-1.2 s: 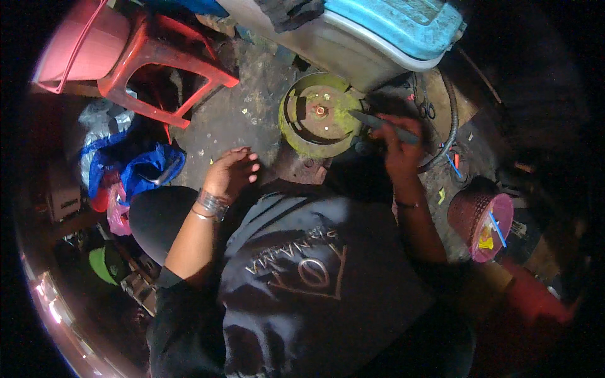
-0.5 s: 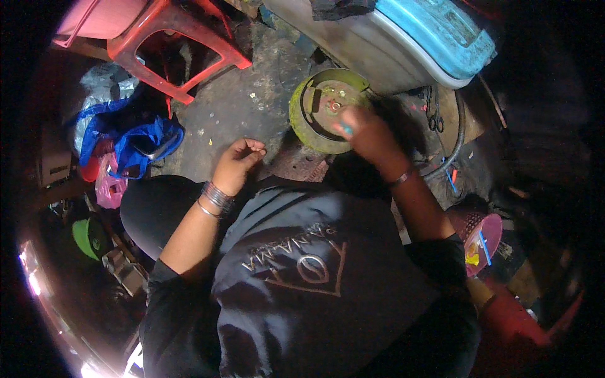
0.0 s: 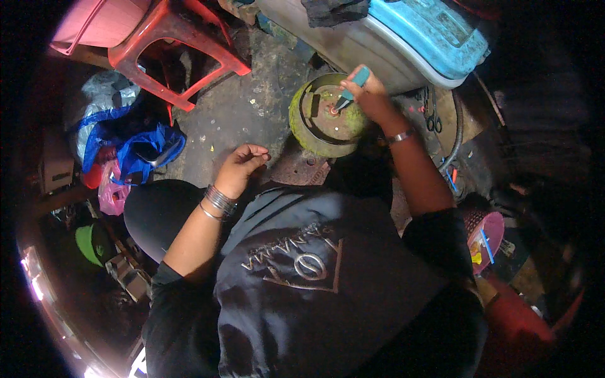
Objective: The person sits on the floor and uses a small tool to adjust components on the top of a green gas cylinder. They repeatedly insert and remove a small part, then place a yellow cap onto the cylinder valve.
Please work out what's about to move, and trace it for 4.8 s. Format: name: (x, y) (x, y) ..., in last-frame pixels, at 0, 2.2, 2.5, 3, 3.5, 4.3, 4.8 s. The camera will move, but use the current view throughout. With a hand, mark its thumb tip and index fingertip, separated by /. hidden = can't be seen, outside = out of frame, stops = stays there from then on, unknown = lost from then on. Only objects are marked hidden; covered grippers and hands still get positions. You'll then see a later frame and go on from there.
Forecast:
teal-handled knife: (350, 91) (379, 118) (384, 117) (359, 106) (340, 83) (355, 114) (342, 111)
small thin metal pin: (265, 156) hidden hidden (283, 147) (276, 147) stops
left hand: (264, 157)/(265, 151) (330, 112)/(332, 106) (324, 92)/(324, 84) (280, 136)/(284, 135) (275, 136)/(280, 133) stops
right hand: (337, 89)/(345, 85) (389, 120)/(394, 112) (389, 120)/(396, 110) (346, 108)/(356, 98) (329, 79)/(342, 74) (348, 119)/(355, 110) (338, 120)/(340, 110)

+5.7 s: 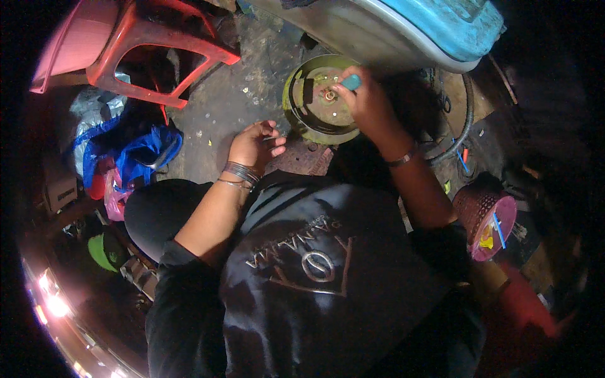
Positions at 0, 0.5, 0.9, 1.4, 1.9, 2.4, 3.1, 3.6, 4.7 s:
teal-handled knife: (348, 85) (365, 92) (376, 112) (401, 122) (410, 127) (461, 128) (451, 98) hidden (456, 105)
small thin metal pin: (269, 138) (267, 138) (288, 122) (313, 103) (336, 88) (336, 92) (337, 98) (401, 104) (328, 92)
left hand: (268, 128)/(273, 123) (264, 129)/(268, 122) (265, 120)/(272, 119) (307, 105)/(318, 90) (323, 98)/(328, 92) (318, 96)/(316, 94) (333, 100)/(336, 97) (401, 99)/(403, 98) (279, 146)/(277, 136)
right hand: (333, 89)/(342, 78) (374, 79)/(378, 82) (373, 132)/(373, 123) (417, 125)/(417, 124) (426, 130)/(426, 130) (467, 135)/(470, 129) (424, 91)/(426, 88) (434, 90)/(431, 85) (332, 95)/(329, 89)

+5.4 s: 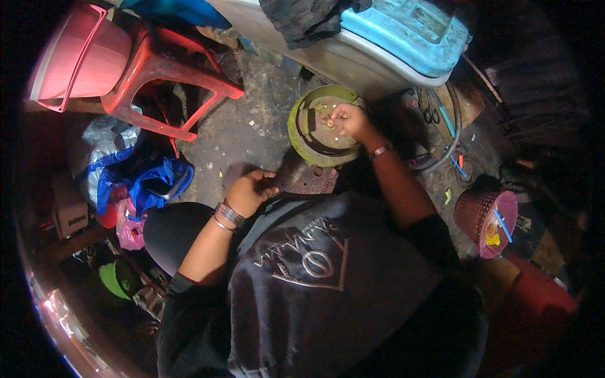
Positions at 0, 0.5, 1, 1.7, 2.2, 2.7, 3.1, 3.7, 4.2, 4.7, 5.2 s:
gas regulator with yellow gauge and hose: hidden hidden hidden (373, 135) (376, 135) (378, 148) (380, 156) (349, 127) (329, 120) (325, 114) (331, 120)
left hand: (276, 191)/(272, 175) (278, 194)/(274, 177) (276, 191)/(271, 175) (322, 124)/(322, 123) (325, 126)/(323, 120) (320, 120)/(316, 110) (332, 114)/(325, 111) (268, 125)/(261, 119) (313, 128)/(312, 120) (315, 120)/(315, 112) (315, 114)/(313, 106)
right hand: (328, 120)/(330, 119) (329, 118)/(328, 118) (373, 156)/(376, 139) (372, 137)/(378, 125) (374, 141)/(381, 128) (378, 157)/(389, 140) (374, 166)/(389, 147) (339, 116)/(344, 113) (318, 111)/(329, 107) (321, 108)/(328, 100) (331, 98)/(342, 92)

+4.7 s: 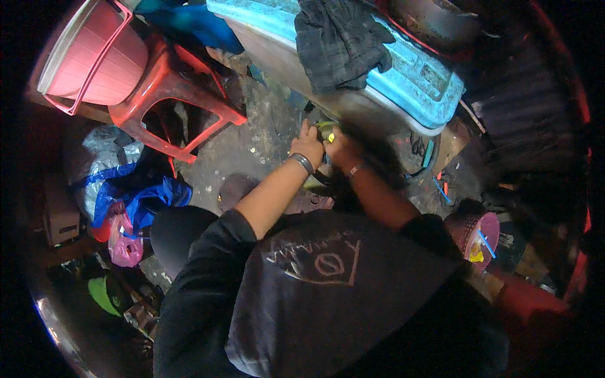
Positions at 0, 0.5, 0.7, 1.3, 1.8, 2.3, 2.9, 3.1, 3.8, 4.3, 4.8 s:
gas regulator with yellow gauge and hose: (329, 148) (335, 154) (337, 155) (333, 153) (329, 151) (331, 152) (328, 149) (326, 149) (326, 150) (334, 154) (344, 155)
left hand: (318, 153)/(317, 145) (319, 148)/(317, 140) (322, 156)/(322, 146) (321, 152)/(322, 141) (319, 156)/(319, 142) (320, 161)/(317, 146) (317, 153)/(314, 142) (315, 154)/(312, 141) (312, 156)/(315, 135) (332, 191)/(340, 148) (349, 179)/(344, 142)
right hand: (324, 142)/(331, 134) (336, 134)/(345, 129) (358, 139)/(364, 138) (337, 151)/(336, 144) (335, 163)/(325, 144) (333, 165)/(332, 137) (331, 155)/(328, 137) (330, 155)/(329, 137) (325, 165)/(339, 140) (343, 169)/(351, 168) (349, 174)/(360, 164)

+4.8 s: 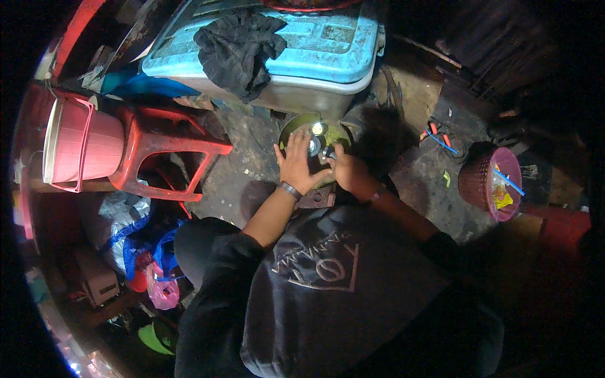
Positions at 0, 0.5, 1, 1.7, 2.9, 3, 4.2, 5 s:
gas regulator with yellow gauge and hose: (315, 146) (309, 141) (301, 145) (307, 143) (300, 142) (300, 142) (334, 142) (371, 95)
left hand: (327, 167)/(308, 134) (270, 141)/(256, 135) (287, 155)/(283, 146) (297, 155)/(298, 151) (291, 150)/(288, 139) (292, 150)/(289, 139) (287, 167)/(283, 142) (183, 249)/(179, 236)
right hand: (326, 161)/(335, 148) (290, 135)/(297, 130) (294, 146)/(293, 141) (301, 132)/(304, 134) (307, 149)/(298, 139) (307, 149)/(298, 139) (327, 155)/(328, 131) (359, 99)/(369, 91)

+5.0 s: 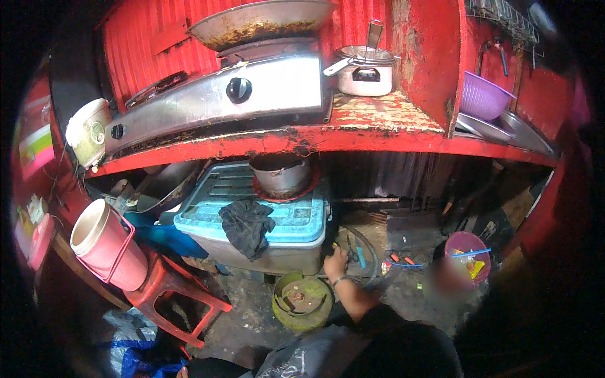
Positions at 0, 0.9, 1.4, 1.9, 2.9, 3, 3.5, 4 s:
gas regulator with yellow gauge and hose: (336, 249) (333, 264) stops
left hand: (188, 375)/(186, 363) outside outside unknown
right hand: (328, 255)/(334, 247) (283, 311)/(287, 308) (270, 313)/(270, 303) (213, 341)/(208, 332) (183, 372)/(175, 364) (182, 374)/(173, 365) (197, 359)/(188, 350) (297, 304)/(290, 294)

